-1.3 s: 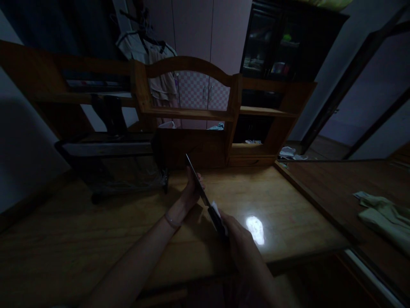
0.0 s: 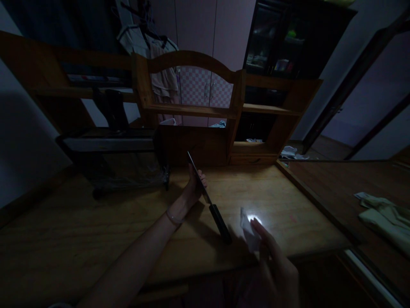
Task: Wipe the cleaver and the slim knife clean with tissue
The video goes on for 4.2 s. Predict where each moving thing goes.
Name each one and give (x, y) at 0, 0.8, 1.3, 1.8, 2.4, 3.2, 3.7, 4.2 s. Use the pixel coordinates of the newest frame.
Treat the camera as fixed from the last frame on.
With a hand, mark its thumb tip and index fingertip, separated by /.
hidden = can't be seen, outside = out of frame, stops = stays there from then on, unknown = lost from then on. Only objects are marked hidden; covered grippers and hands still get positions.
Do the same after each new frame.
white tissue: (249, 230) (223, 225) (216, 222) (216, 219) (215, 221) (220, 229) (218, 230) (214, 220)
right hand: (261, 250)/(257, 225) (237, 229)/(232, 210) (223, 240)/(212, 223) (225, 234)/(221, 208) (215, 220)/(217, 207) (225, 212)/(220, 201) (227, 208)/(224, 201) (214, 224)/(219, 200)

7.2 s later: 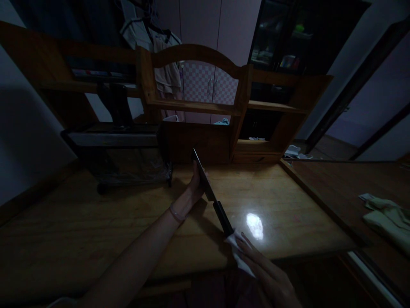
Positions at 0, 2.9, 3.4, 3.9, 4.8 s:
white tissue: (240, 251) (228, 237) (239, 243) (243, 212) (244, 209)
right hand: (257, 277)/(240, 253) (239, 262)/(222, 243) (252, 272)/(240, 248) (251, 228)/(244, 210) (255, 228)/(253, 203)

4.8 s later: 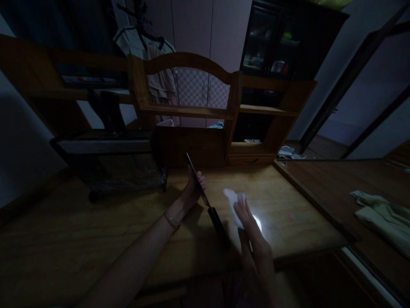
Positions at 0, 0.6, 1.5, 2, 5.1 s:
black-handled steel cleaver: (205, 198) (205, 198) (205, 199) (206, 198) (213, 195)
white tissue: (236, 210) (217, 238) (222, 229) (219, 240) (248, 215)
left hand: (191, 167)/(198, 177) (191, 167)/(198, 178) (192, 167)/(199, 178) (193, 167)/(199, 178) (205, 173)/(207, 174)
right hand: (248, 228)/(245, 204) (236, 265)/(220, 237) (237, 257)/(225, 228) (237, 268)/(221, 241) (256, 237)/(253, 215)

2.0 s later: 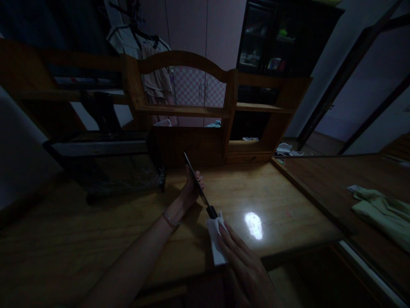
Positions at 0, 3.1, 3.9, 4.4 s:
black-handled steel cleaver: (204, 198) (211, 194) (207, 196) (217, 186)
white tissue: (217, 239) (246, 213) (216, 224) (228, 207)
left hand: (191, 167)/(196, 177) (202, 172)/(205, 174) (189, 167)/(203, 171) (199, 170)/(209, 171)
right hand: (235, 265)/(219, 239) (254, 234)/(251, 212) (224, 230)/(220, 211) (240, 218)/(228, 196)

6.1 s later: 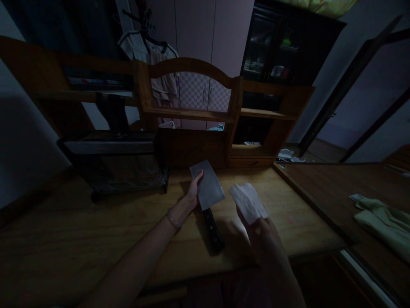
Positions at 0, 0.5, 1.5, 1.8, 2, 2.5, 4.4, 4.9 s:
white tissue: (249, 203) (256, 209) (241, 252) (251, 255) (250, 230) (256, 220) (206, 216) (206, 220)
right hand: (254, 209)/(248, 196) (257, 209)/(255, 211) (259, 258)/(251, 246) (259, 250)/(260, 249) (247, 225)/(246, 224) (254, 221)/(255, 222) (223, 235)/(207, 208) (220, 241)/(204, 213)

